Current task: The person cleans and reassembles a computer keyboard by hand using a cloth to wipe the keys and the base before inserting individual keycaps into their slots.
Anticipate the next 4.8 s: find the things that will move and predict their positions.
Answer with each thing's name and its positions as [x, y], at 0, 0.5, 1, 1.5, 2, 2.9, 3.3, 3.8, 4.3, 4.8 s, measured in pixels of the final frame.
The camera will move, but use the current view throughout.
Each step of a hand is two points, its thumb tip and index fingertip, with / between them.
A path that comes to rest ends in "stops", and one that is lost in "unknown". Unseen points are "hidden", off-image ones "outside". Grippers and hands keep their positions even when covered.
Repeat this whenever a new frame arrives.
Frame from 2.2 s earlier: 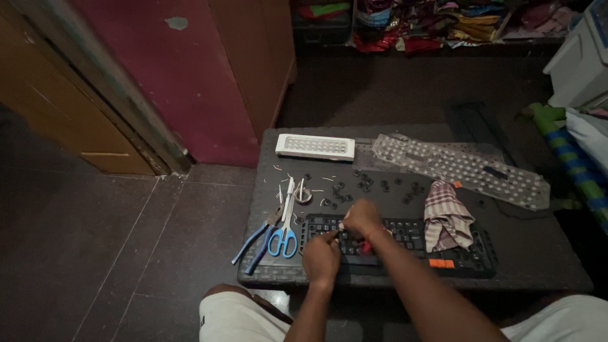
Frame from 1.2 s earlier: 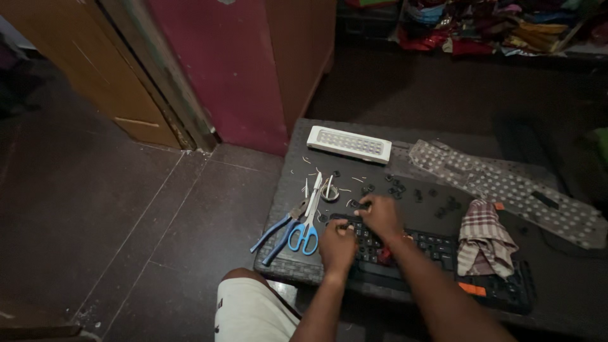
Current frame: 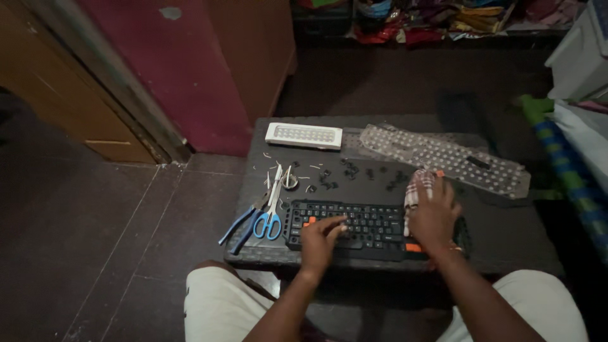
striped checked cloth: [418, 193] [381, 225] [505, 214] [497, 228] stops
black keycap: [344, 226] [361, 229] [379, 236] [384, 232] [417, 210] [408, 210] [402, 211] stops
black keycap: hidden hidden hidden hidden hidden hidden hidden [389, 189] [389, 229] [384, 243]
left hand: [345, 226]/[344, 216] [356, 233]/[355, 223] [372, 242]/[376, 230] [377, 234]/[380, 223] [364, 238]/[366, 225] [366, 241]/[367, 230] [364, 237]/[365, 227] [361, 236]/[362, 221] [393, 245]/[390, 220] [382, 250]/[383, 235]
right hand: [411, 206]/[421, 183] [380, 229]/[391, 211] [460, 229]/[485, 214] [384, 234]/[380, 234] [414, 210]/[415, 208] [410, 206]/[411, 207] [412, 195]/[407, 192] [389, 189]/[391, 187] [396, 228]/[386, 230] [429, 232]/[426, 224]

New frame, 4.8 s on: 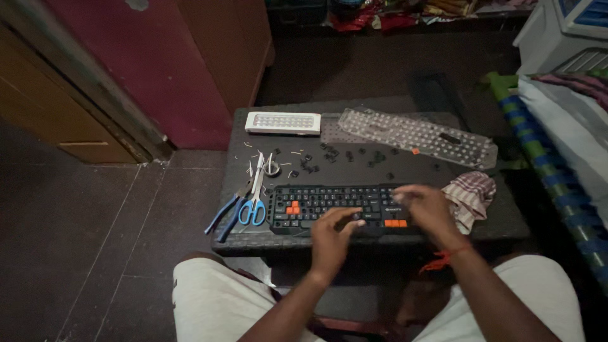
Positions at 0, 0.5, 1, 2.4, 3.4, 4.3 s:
striped checked cloth: [469, 198] [367, 224] [462, 200] [448, 199] stops
black keycap: [361, 217] [346, 223] [334, 206] [297, 191] [298, 194] [297, 198]
left hand: [359, 223]/[360, 209] [356, 226]/[355, 219] [333, 210]/[333, 197] [290, 213]/[278, 204] [281, 209]/[279, 205] [281, 212]/[279, 208]
right hand: [404, 205]/[401, 199] [365, 220]/[368, 198] [456, 197]/[461, 182] [298, 188]/[299, 186] [300, 188]/[298, 188] [296, 193]/[298, 189]

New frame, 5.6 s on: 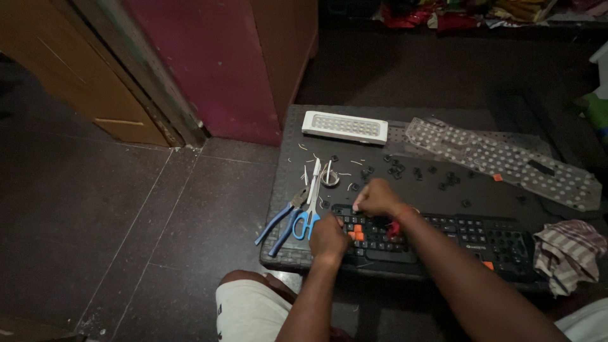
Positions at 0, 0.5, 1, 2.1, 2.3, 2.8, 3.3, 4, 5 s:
striped checked cloth: [568, 254] [568, 254] [568, 254] [568, 254] [568, 254] [568, 254] [568, 254] [568, 254] [593, 240]
black keycap: hidden hidden hidden hidden hidden hidden hidden [394, 175] [483, 273]
left hand: [349, 233]/[340, 224] [353, 213]/[352, 200] [347, 219]/[345, 213] [339, 224]/[339, 219] [337, 224]/[339, 219] [340, 225]/[339, 220] [340, 223]/[341, 216] [343, 202]/[346, 196] [491, 286]/[489, 267]
right hand: [356, 206]/[355, 205] [361, 210]/[356, 209] [356, 210]/[357, 209] [357, 205]/[355, 209] [355, 208]/[357, 207] [358, 212]/[358, 206] [352, 205]/[353, 201] [392, 174]/[393, 172] [535, 236]/[541, 228]

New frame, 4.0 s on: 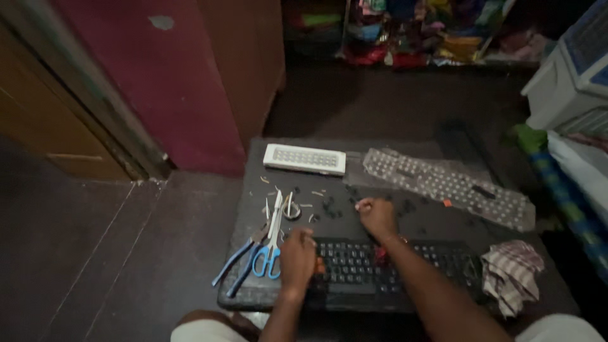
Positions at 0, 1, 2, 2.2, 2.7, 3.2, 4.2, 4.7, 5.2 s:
striped checked cloth: [510, 274] [554, 268] [500, 256] [503, 264] stops
black keycap: [359, 206] [477, 325] [388, 294] [340, 315] [323, 315] [314, 288] [306, 288] [307, 289] [301, 287]
left hand: [307, 238]/[310, 232] [448, 318]/[444, 298] [367, 294]/[374, 281] [323, 308]/[333, 303] [318, 315]/[312, 297] [308, 285]/[311, 287] [301, 285]/[296, 292] stops
right hand: [356, 206]/[358, 203] [487, 262]/[492, 253] [485, 265]/[502, 245] [406, 284]/[402, 264] [329, 312]/[321, 302] [317, 279]/[313, 272] [314, 279]/[312, 275] [312, 277]/[312, 273] [310, 273]/[311, 273]

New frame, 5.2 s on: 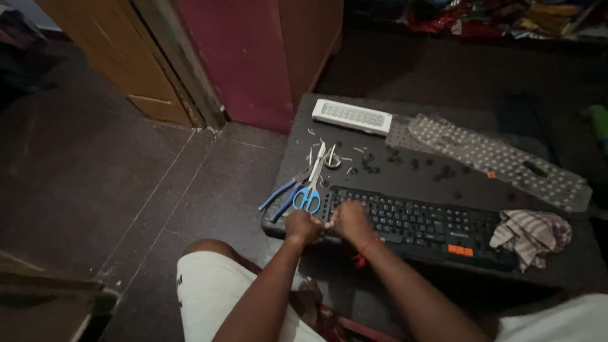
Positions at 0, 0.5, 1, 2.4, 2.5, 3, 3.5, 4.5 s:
striped checked cloth: [530, 237] [530, 237] [530, 237] [519, 229] [504, 227] [525, 244] [541, 250] [541, 250]
black keycap: hidden hidden [411, 168] [475, 226] [471, 230] [487, 237] [428, 258] [425, 248]
left hand: [327, 226]/[320, 231] [322, 224]/[310, 224] [333, 196]/[337, 199] [478, 232]/[479, 221] [483, 236]/[481, 230] [482, 244]/[490, 231] [423, 260]/[427, 249] [419, 285]/[417, 248]
right hand: [336, 219]/[336, 220] [337, 220]/[335, 213] [408, 173]/[412, 161] [526, 230]/[538, 216] [513, 235]/[524, 216] [530, 243]/[558, 227] [435, 257]/[427, 250] [433, 246]/[429, 242]

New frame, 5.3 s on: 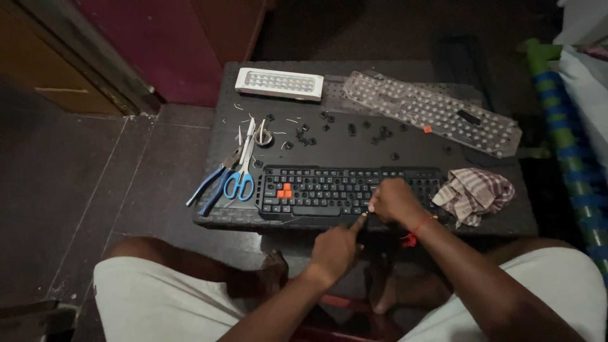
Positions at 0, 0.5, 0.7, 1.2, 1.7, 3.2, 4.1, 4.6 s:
left hand: [360, 249]/[362, 215] [359, 251]/[359, 216] [360, 248]/[359, 212] [360, 210]/[365, 208] [363, 215]/[365, 209] [362, 217]/[360, 208] [364, 215]/[361, 205] [361, 209]/[363, 211]

